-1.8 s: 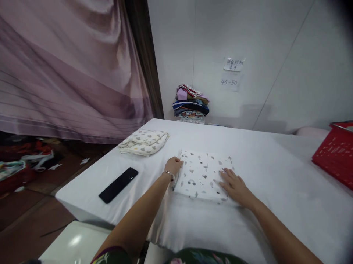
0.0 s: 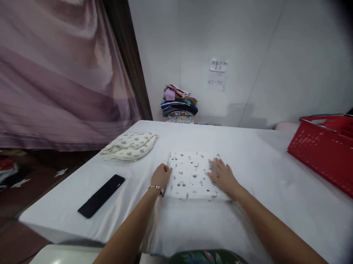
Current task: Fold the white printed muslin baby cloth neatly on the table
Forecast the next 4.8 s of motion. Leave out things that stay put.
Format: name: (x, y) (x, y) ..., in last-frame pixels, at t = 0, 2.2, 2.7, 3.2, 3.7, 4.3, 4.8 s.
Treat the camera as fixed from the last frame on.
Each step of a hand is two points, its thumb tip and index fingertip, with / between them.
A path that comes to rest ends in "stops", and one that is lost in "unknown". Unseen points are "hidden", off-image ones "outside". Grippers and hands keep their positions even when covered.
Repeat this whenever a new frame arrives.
white cloth with small prints: (195, 175) (197, 173) (199, 170) (208, 175) (206, 182) stops
right hand: (209, 173)/(211, 163) (224, 175)/(222, 177) (231, 166)/(228, 166) (236, 174)/(234, 174) (191, 213)/(188, 190) (193, 186)/(192, 176) (190, 206)/(178, 191)

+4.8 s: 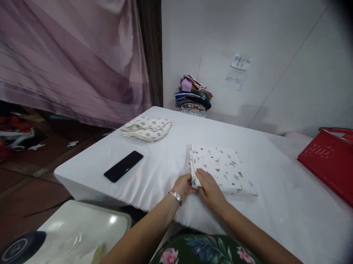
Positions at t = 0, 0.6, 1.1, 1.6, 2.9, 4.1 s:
white cloth with small prints: (219, 169) (218, 168) (216, 166) (216, 156) (210, 172) (211, 171)
left hand: (195, 174)/(198, 175) (198, 177)/(198, 175) (202, 168)/(190, 156) (208, 156)/(199, 148) (185, 150)/(180, 150) (185, 147)/(185, 143)
right hand: (203, 188)/(194, 173) (240, 169)/(243, 163) (231, 188)/(235, 168) (229, 167)/(225, 153) (216, 147)/(216, 144) (212, 141)/(211, 140)

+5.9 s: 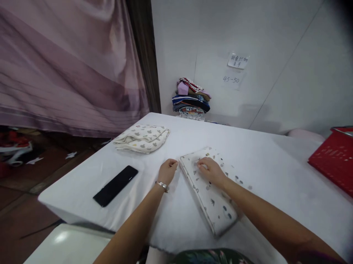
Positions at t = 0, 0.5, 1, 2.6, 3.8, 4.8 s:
white cloth with small prints: (213, 185) (213, 183) (213, 182) (216, 175) (212, 187) (204, 183)
left hand: (177, 163)/(177, 165) (189, 177)/(188, 181) (188, 178)/(188, 181) (195, 152)/(182, 145) (227, 153)/(217, 148) (185, 161)/(176, 155)
right hand: (199, 165)/(197, 165) (194, 182)/(194, 183) (193, 180)/(192, 183) (234, 210)/(227, 190) (246, 212)/(238, 209) (229, 176)/(225, 174)

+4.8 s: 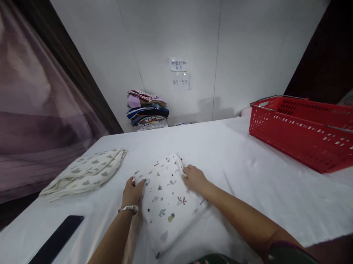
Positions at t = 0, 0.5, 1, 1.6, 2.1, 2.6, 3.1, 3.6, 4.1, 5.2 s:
white cloth with small prints: (168, 194) (168, 194) (171, 196) (175, 195) (173, 194) (175, 193) (176, 199) (178, 194) (192, 188) (275, 117)
right hand: (187, 177)/(185, 176) (183, 175)/(182, 168) (184, 168)/(181, 159) (187, 169)/(187, 159) (185, 187)/(183, 176) (189, 174)/(193, 171) (188, 178)/(190, 178) (183, 182)/(184, 181) (195, 195)/(198, 187) (306, 127)/(297, 114)

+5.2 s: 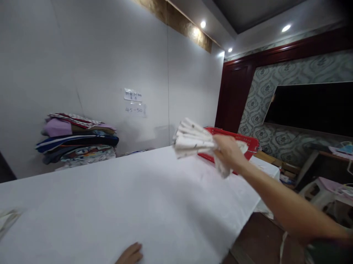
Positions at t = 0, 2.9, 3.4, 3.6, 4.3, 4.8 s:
cream mushroom-print cloth: (7, 222) (7, 222) outside outside outside outside

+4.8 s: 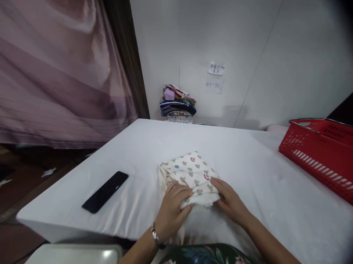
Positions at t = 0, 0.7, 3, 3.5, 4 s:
cream mushroom-print cloth: (189, 178) (202, 183) (204, 187) (217, 158) (217, 124)
left hand: (189, 201)/(193, 193) (180, 194)/(178, 181) (137, 174)/(124, 160) (164, 126)/(165, 126) (170, 102)/(168, 101)
right hand: (215, 199)/(210, 183) (238, 185)/(229, 180) (284, 245)/(280, 229) (266, 168)/(277, 169) unknown

